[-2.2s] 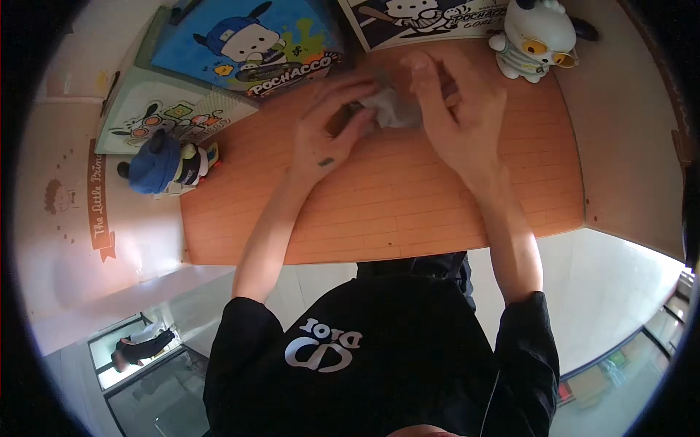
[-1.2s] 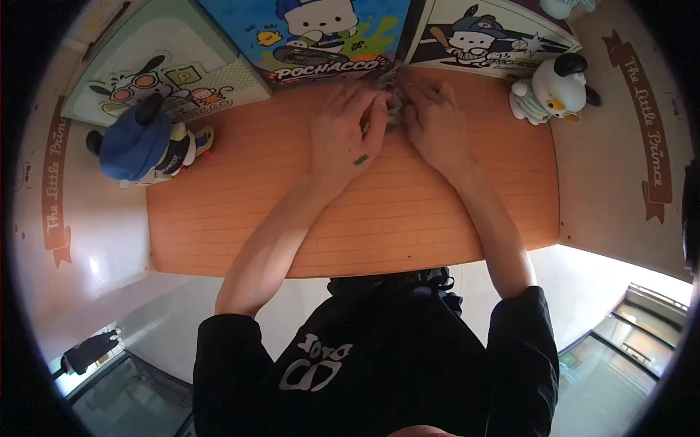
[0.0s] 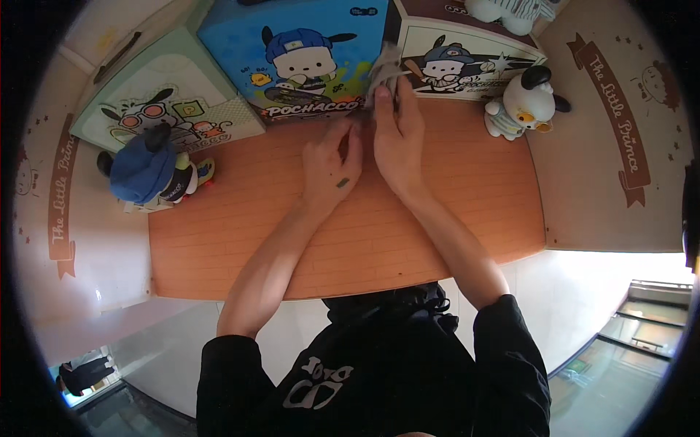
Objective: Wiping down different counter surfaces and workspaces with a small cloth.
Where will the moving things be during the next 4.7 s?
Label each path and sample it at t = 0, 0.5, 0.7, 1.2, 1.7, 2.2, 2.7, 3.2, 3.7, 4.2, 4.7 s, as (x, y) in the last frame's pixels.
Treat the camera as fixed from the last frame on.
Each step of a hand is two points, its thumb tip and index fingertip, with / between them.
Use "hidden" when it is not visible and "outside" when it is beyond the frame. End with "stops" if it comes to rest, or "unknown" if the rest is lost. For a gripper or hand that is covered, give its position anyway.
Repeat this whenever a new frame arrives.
small gray cloth: (384, 74) (401, 119) (437, 155) (391, 159) (416, 145) (476, 155) (526, 180) (525, 187) (524, 196) (383, 221) (382, 206)
left hand: (354, 135)/(360, 126) (350, 130)/(358, 125) (351, 127)/(359, 119) (346, 128)/(356, 123) (348, 129)/(358, 122) (345, 131)/(355, 123) (345, 128)/(358, 122) (338, 125)/(352, 122) (336, 125)/(348, 121) (341, 127)/(355, 123) (352, 126)/(359, 122)
right hand: (380, 92)/(377, 73) (418, 132)/(410, 119) (435, 175)/(440, 143) (384, 191)/(382, 148) (401, 187)/(406, 145) (435, 204)/(439, 166) (505, 197)/(528, 180) (502, 205)/(526, 186) (509, 216)/(522, 195) (392, 258)/(379, 236) (372, 250)/(383, 210)

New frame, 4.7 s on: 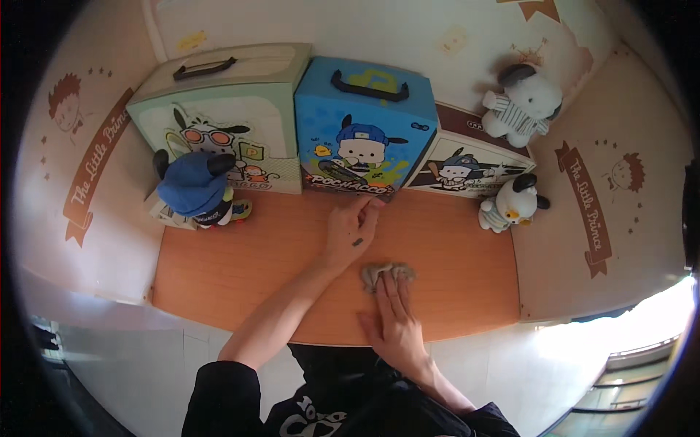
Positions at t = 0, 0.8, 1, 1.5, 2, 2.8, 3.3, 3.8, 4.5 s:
small gray cloth: (386, 275) (412, 227) (396, 230) (397, 240) (395, 238) (402, 242) (392, 232) (376, 221) (403, 240)
left hand: (374, 204)/(380, 202) (373, 195)/(379, 197) (370, 197)/(375, 196) (381, 218)/(388, 207) (385, 216)/(393, 201) (402, 253)/(408, 238) (394, 246)/(399, 236) (383, 234)/(392, 222) (398, 251)/(409, 229)
right hand: (372, 311)/(387, 278) (407, 249)/(409, 224) (404, 228)/(398, 211) (417, 216)/(413, 205) (399, 220)/(399, 212) (436, 195)/(436, 191) (433, 197)/(435, 191) (426, 197)/(427, 194) (427, 197)/(428, 190)

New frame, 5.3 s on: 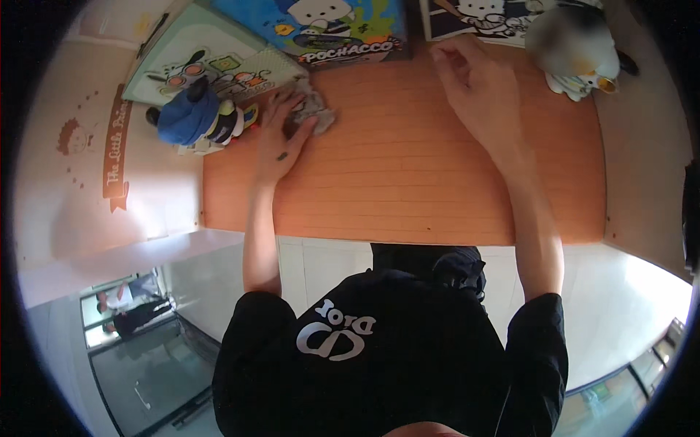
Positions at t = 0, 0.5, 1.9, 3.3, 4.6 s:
small gray cloth: (308, 106) (296, 149) (258, 164) (218, 175) (238, 201)
left hand: (318, 123)/(309, 100) (313, 169)/(303, 145) (281, 165)/(252, 150) (236, 169)/(217, 163) (271, 203)/(246, 186)
right hand: (439, 62)/(440, 52) (431, 78)/(428, 68) (397, 127)/(392, 121) (385, 141)/(383, 135) (390, 142)/(385, 137)

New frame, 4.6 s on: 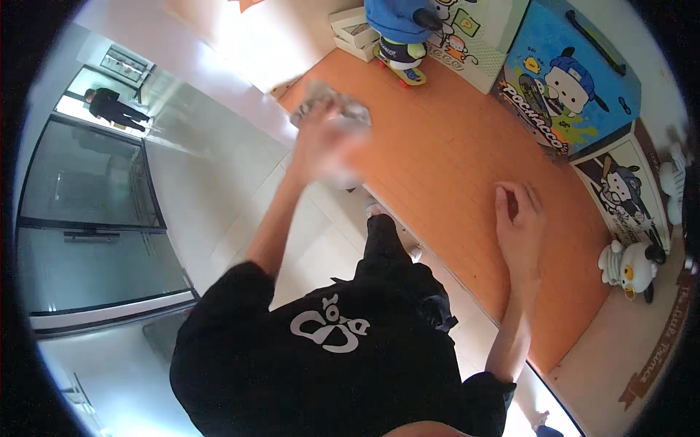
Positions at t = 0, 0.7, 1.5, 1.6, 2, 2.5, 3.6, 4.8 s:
small gray cloth: (331, 109) (334, 119) (438, 121) (456, 96) (422, 178) (500, 125) (493, 195) (547, 213)
left hand: (358, 140)/(348, 105) (356, 143)/(342, 115) (444, 152)/(462, 137) (460, 122)/(474, 110) (422, 228)/(438, 202) (506, 151)/(517, 137) (476, 244)/(496, 218) (539, 251)/(552, 233)
right hand: (500, 196)/(500, 190) (500, 198)/(499, 190) (455, 173)/(462, 144) (467, 138)/(475, 113) (440, 241)/(445, 209) (517, 167)/(521, 145) (494, 260)/(503, 231) (552, 262)/(565, 247)

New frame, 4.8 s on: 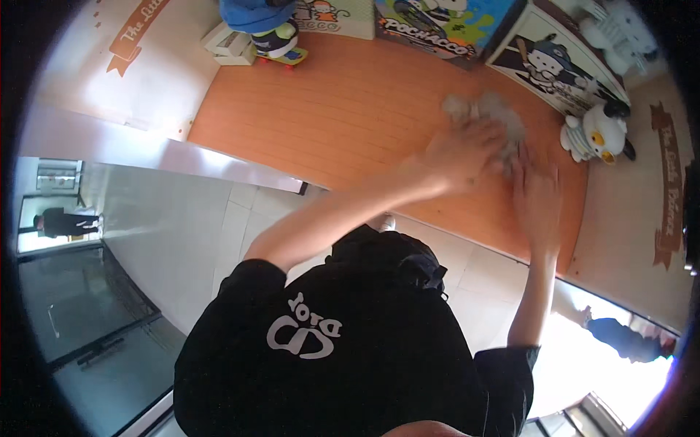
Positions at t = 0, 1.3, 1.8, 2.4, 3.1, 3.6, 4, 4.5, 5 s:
small gray cloth: (488, 122) (514, 117) (513, 108) (514, 114) (536, 109) (477, 156) (547, 159) (549, 180) (546, 224)
left hand: (496, 161)/(502, 139) (450, 62)/(455, 67) (455, 71)/(458, 75) (452, 72)/(454, 82) (460, 80)/(459, 84) (456, 83)/(455, 86) (453, 78)/(450, 84) stops
right hand: (515, 167)/(522, 148) (538, 128)/(544, 126) (516, 132)/(531, 115) (521, 138)/(531, 126) (538, 130)/(540, 130) (501, 178)/(512, 154) (558, 177)/(564, 170) (551, 207)/(561, 196) (556, 239)/(567, 224)

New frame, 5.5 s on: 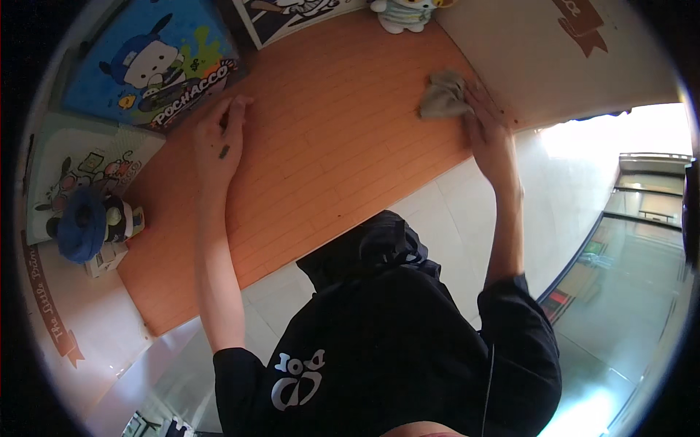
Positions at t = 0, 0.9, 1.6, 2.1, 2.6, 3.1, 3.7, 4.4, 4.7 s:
small gray cloth: (446, 96) (414, 73) (278, 92) (260, 92) (268, 97) (309, 62) (308, 76) (316, 68) (263, 169)
left hand: (240, 102)/(246, 103) (246, 94)/(253, 95) (239, 96)/(245, 96) (214, 96)/(216, 98) (214, 102)/(218, 115) (205, 95)/(219, 106) (209, 94)/(221, 109) (198, 93)/(216, 109) (202, 94)/(214, 112)
right hand: (470, 118)/(466, 97) (440, 98)/(433, 71) (305, 105)/(302, 93) (294, 83)/(287, 75) (297, 102)/(271, 92) (334, 65)/(320, 56) (334, 67)/(326, 62) (338, 68)/(333, 60) (289, 158)/(275, 152)

